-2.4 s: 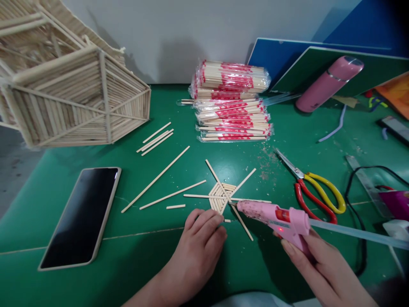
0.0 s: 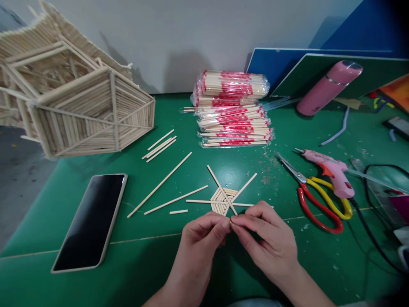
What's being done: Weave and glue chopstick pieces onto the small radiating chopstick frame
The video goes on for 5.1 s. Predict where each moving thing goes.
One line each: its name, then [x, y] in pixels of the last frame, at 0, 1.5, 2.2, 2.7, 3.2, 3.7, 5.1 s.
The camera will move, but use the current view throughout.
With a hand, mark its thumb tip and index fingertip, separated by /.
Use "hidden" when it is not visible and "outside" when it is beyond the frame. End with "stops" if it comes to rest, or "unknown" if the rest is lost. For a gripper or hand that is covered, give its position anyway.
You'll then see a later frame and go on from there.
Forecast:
short cut chopstick piece: [229, 221] [227, 212] hidden hidden hidden [230, 208] hidden
left hand: [231, 223]/[234, 230] [224, 223]/[229, 217] [226, 222]/[229, 216] [226, 220]/[229, 216] [225, 221]/[227, 218] [223, 207]/[234, 202] [227, 222]/[232, 216]
right hand: [237, 227]/[229, 221] [237, 219]/[230, 215] [235, 217]/[228, 213] [234, 215]/[235, 210] [233, 211]/[236, 207] [240, 215]/[237, 210] [240, 215]/[234, 216]

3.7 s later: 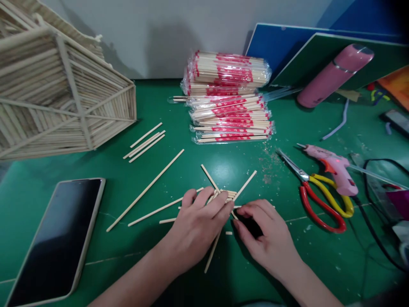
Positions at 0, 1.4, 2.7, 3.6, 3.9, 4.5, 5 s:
left hand: [222, 214]/[234, 207] [227, 230]/[231, 223] [224, 215]/[225, 215] [226, 215]/[225, 217] [225, 212]/[225, 216] [226, 213]/[226, 216] [221, 217]/[239, 208]

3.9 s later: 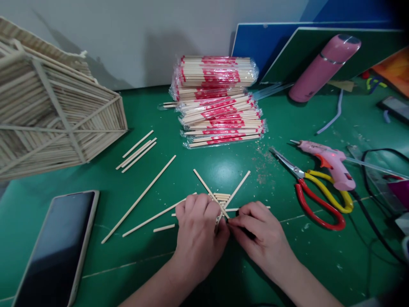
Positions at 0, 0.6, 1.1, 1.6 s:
left hand: [219, 217]/[219, 221] [220, 217]/[220, 221] [214, 222]/[232, 212] [234, 253]/[242, 231]
right hand: [234, 224]/[228, 224] [237, 224]/[228, 225] [238, 226]/[229, 225] [279, 214]/[280, 201]

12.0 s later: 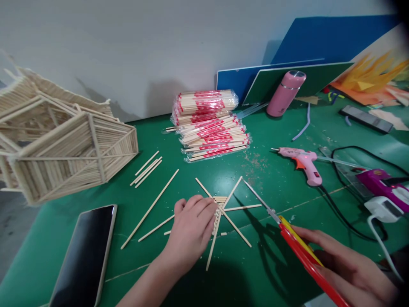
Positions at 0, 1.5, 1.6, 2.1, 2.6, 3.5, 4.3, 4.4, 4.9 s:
scissors with red and yellow handles: hidden [280, 228] [280, 227] [284, 178] stops
left hand: [213, 216]/[221, 209] [172, 195]/[169, 212] [169, 196]/[166, 216] [172, 221]/[171, 227] [216, 222]/[220, 214] [219, 224]/[221, 217] [219, 223]/[222, 215] [217, 223]/[222, 212] [216, 222]/[224, 214]

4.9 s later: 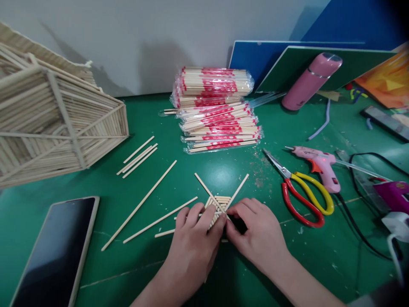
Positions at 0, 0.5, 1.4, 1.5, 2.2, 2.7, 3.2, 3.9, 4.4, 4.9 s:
left hand: [217, 228]/[227, 218] [217, 229]/[227, 218] [218, 233]/[227, 219] [218, 233]/[227, 219] [218, 230]/[226, 215] [219, 233]/[225, 218] [218, 229]/[226, 215] [217, 228]/[227, 214] [186, 236]/[186, 223] [181, 235]/[186, 240]
right hand: [230, 218]/[229, 219] [229, 218]/[229, 219] [229, 219]/[229, 219] [229, 218]/[228, 219] [234, 225]/[227, 217] [230, 220]/[229, 221] [238, 226]/[232, 221] [241, 231]/[235, 232] [258, 219]/[253, 211] [270, 210]/[266, 201]

